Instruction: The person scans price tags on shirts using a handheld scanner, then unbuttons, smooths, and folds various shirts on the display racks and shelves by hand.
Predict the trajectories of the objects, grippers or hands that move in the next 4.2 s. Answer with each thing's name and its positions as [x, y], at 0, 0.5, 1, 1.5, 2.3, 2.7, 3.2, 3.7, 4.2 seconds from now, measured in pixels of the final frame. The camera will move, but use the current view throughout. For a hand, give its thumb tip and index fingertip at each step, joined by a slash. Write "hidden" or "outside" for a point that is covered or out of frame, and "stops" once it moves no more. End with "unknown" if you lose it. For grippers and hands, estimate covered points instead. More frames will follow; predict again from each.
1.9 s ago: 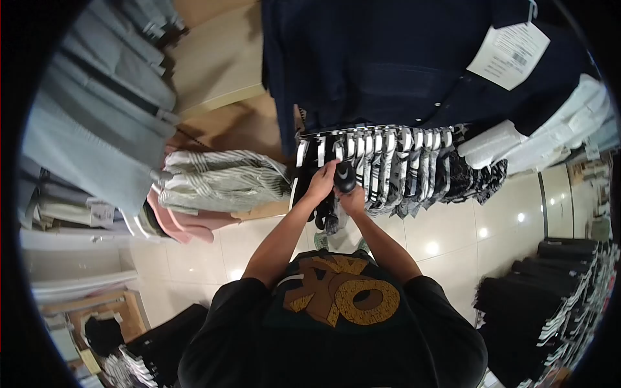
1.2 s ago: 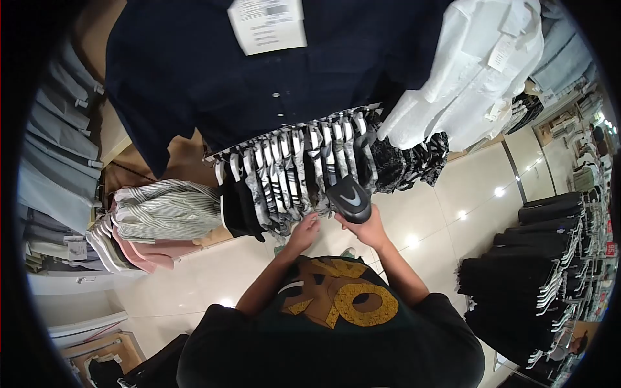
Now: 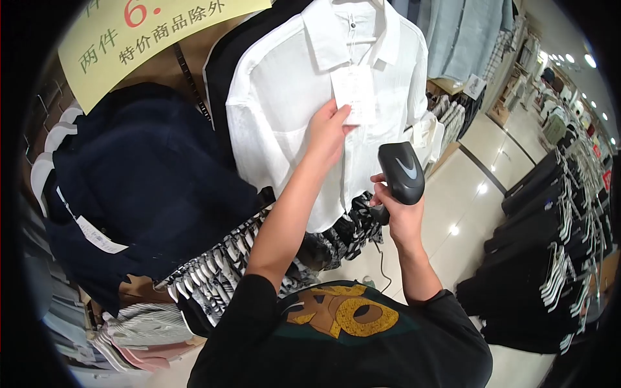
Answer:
black handheld barcode scanner: [402, 175] [393, 84] [403, 136] [394, 133] [443, 131] [465, 180] [457, 175] [414, 193] [419, 217]
white button-up shirt on hanger: [330, 121] [330, 121] [330, 121] [330, 121] [391, 81] [394, 133] [402, 159] [381, 171] [381, 180]
left hand: [351, 105]/[353, 97] [368, 105]/[387, 106] [360, 116]/[360, 105] [364, 119]/[362, 108] outside [382, 94]/[363, 121] [372, 187]/[360, 188] [394, 217]/[383, 212] [388, 207]/[374, 202]
right hand: [376, 186]/[381, 171] [383, 110]/[382, 104] [393, 155]/[392, 151] [391, 153]/[392, 152] [434, 151]/[431, 132] [442, 190]/[447, 160] [444, 211]/[435, 186] [419, 215]/[409, 197] [429, 237]/[424, 227]

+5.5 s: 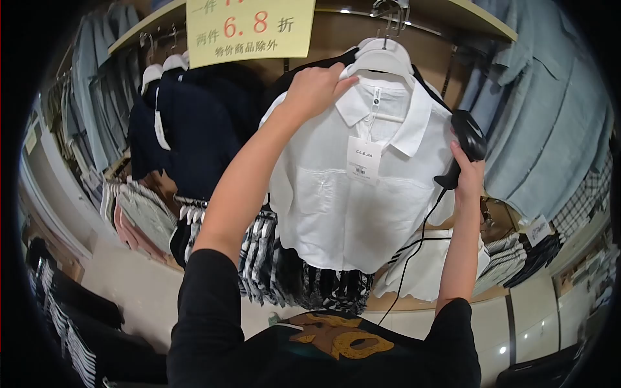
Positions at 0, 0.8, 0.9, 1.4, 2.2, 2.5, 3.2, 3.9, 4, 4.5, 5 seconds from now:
black handheld barcode scanner: [467, 139] [477, 149] [476, 166] [210, 101] [110, 137] [76, 214] [155, 283] [134, 287] [133, 293] stops
white button-up shirt on hanger: [357, 179] [364, 176] [357, 170] [298, 198] stops
navy button-up shirt on hanger: [194, 131] [194, 131] [194, 131] [195, 137] [111, 140] [98, 186] [176, 283] [172, 260] [172, 259] [167, 262] [171, 272]
left hand: [355, 77]/[333, 75] [334, 83]/[325, 74] [270, 103]/[264, 91] [140, 95]/[140, 92] [55, 108]/[56, 110] [40, 160]/[41, 157] [129, 283]/[134, 280] [120, 273]/[127, 276] [121, 273]/[128, 278] [115, 272]/[122, 278] [118, 279]/[124, 279]
right hand: [452, 143]/[458, 132] [461, 148]/[469, 138] [456, 163]/[468, 148] [197, 125]/[210, 111] [107, 139]/[122, 96] [75, 238]/[84, 191] [149, 301]/[150, 285] [130, 298]/[136, 291] [130, 303]/[135, 297] [124, 305]/[132, 303] [128, 301]/[135, 291]

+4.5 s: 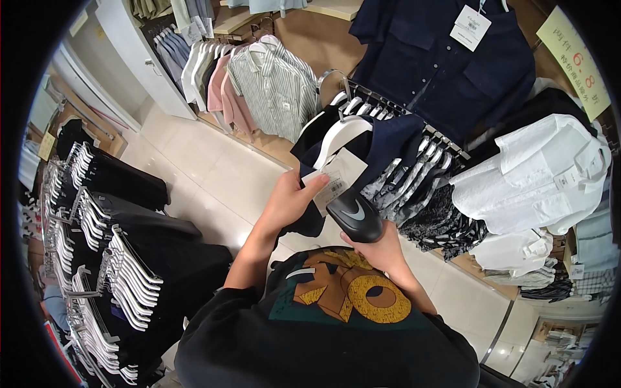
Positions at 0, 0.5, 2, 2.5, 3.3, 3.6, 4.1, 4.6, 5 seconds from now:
black handheld barcode scanner: [355, 216] [373, 215] [541, 57] [552, 98] [543, 273] [547, 289] [545, 299] [548, 302] [562, 294]
navy button-up shirt on hanger: [359, 163] [365, 177] [445, 46] [461, 75] stops
white polo shirt with black shoulder stripes: [510, 251] [510, 251] [510, 251] [510, 251] [510, 251] [510, 251] [523, 248] [514, 245] [530, 258]
left hand: [326, 176]/[318, 182] [335, 190]/[329, 187] outside [466, 25]/[464, 4] [500, 250]/[505, 246] [514, 260]/[517, 257] [544, 241]/[547, 235] [541, 251]/[539, 245] [562, 260]/[562, 256]
right hand: [342, 235]/[352, 229] [358, 229]/[369, 212] [528, 57]/[531, 53] [538, 97]/[545, 91] [537, 271]/[536, 270] [541, 285]/[542, 285] [541, 295]/[542, 295] [545, 300]/[545, 299] [558, 291]/[564, 285]

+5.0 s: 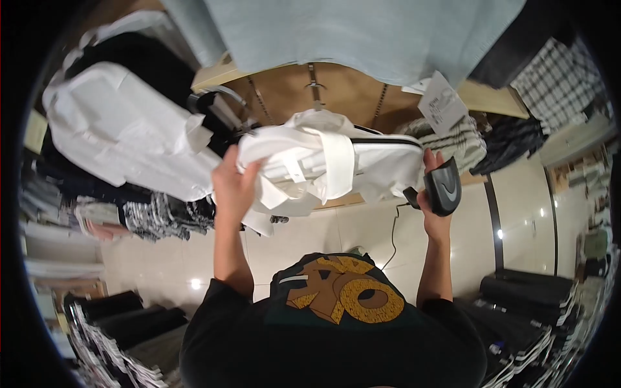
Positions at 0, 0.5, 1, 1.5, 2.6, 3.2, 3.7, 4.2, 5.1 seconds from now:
black handheld barcode scanner: [441, 187] [365, 228] [306, 176] [312, 212] [279, 229] [293, 282] [291, 284] [300, 280] [353, 211]
white polo shirt with black shoulder stripes: [330, 165] [244, 155] [267, 207] [269, 220] [256, 232] [212, 199] [220, 194] [227, 192] [292, 246]
left hand: [257, 158]/[250, 152] [114, 190]/[127, 178] [234, 225]/[225, 210] [241, 244]/[239, 220] [237, 262]/[235, 240] [219, 250]/[209, 243] [224, 253]/[213, 246] [238, 267]/[221, 257] [284, 231]/[276, 220]
right hand: [412, 192]/[431, 162] [344, 249]/[342, 220] [289, 211]/[280, 193] [297, 245]/[288, 220] [270, 260]/[267, 235] [293, 304]/[295, 294] [290, 306]/[296, 298] [299, 300]/[304, 291] [351, 229]/[347, 194]

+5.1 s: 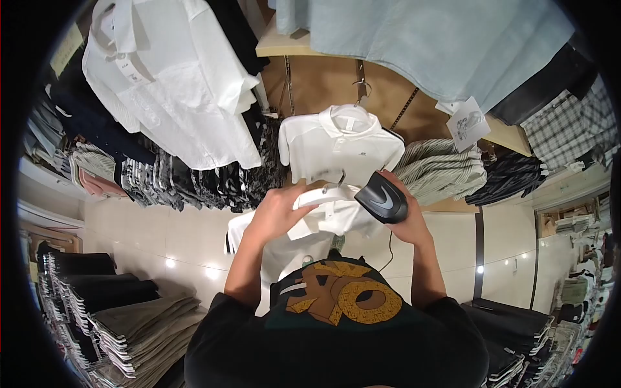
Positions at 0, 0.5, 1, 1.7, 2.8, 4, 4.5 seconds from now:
black handheld barcode scanner: [382, 198] [399, 133] [386, 154] [513, 151] [494, 184] [519, 204] [524, 191]
white polo shirt with black shoulder stripes: [306, 228] [344, 169] [330, 155] [342, 159] stops
green and white striped shirt on hanger: [441, 175] [441, 175] [441, 175] [441, 175] [441, 175] [499, 183] [514, 168]
left hand: [314, 205]/[307, 194] [354, 129]/[348, 118] [332, 135]/[329, 126] [342, 73]/[337, 56] [441, 159]/[437, 155] [523, 168]/[513, 162] [548, 162]/[537, 154]
right hand: [377, 214]/[380, 182] [392, 146]/[395, 140] [382, 170]/[386, 161] [492, 145]/[501, 139] [485, 187]/[486, 188] [513, 209]/[513, 202] [518, 188]/[532, 178]

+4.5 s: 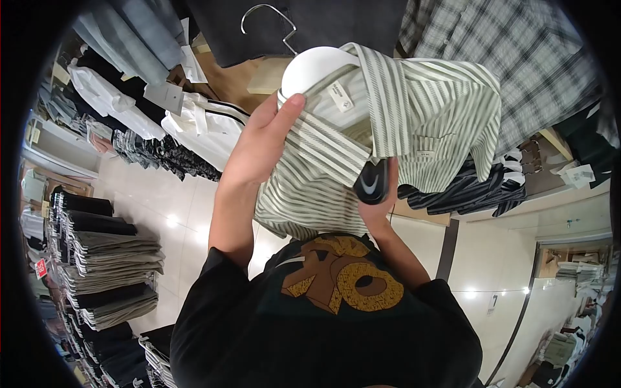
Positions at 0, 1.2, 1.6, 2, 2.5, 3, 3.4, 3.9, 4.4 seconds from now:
black handheld barcode scanner: [373, 181] [364, 170] [382, 185] [407, 153] [381, 177] [381, 174] [377, 220] [380, 217] [382, 216]
green and white striped shirt on hanger: [374, 141] [336, 184] [349, 162] [355, 142] [323, 185] [326, 199] [331, 182] [335, 178] [338, 177]
left hand: [300, 94]/[309, 88] [343, 194]/[345, 178] [318, 187]/[323, 179] [335, 176]/[335, 161] [328, 182]/[331, 166] [336, 193]/[338, 183] [324, 172]/[324, 156] stops
right hand: [363, 175]/[392, 157] [352, 194]/[358, 185] [363, 209]/[369, 199] [380, 175]/[387, 153] [383, 207]/[381, 185] [368, 205]/[372, 181] [372, 242]/[381, 218] [375, 236]/[385, 214] [377, 238]/[386, 215]

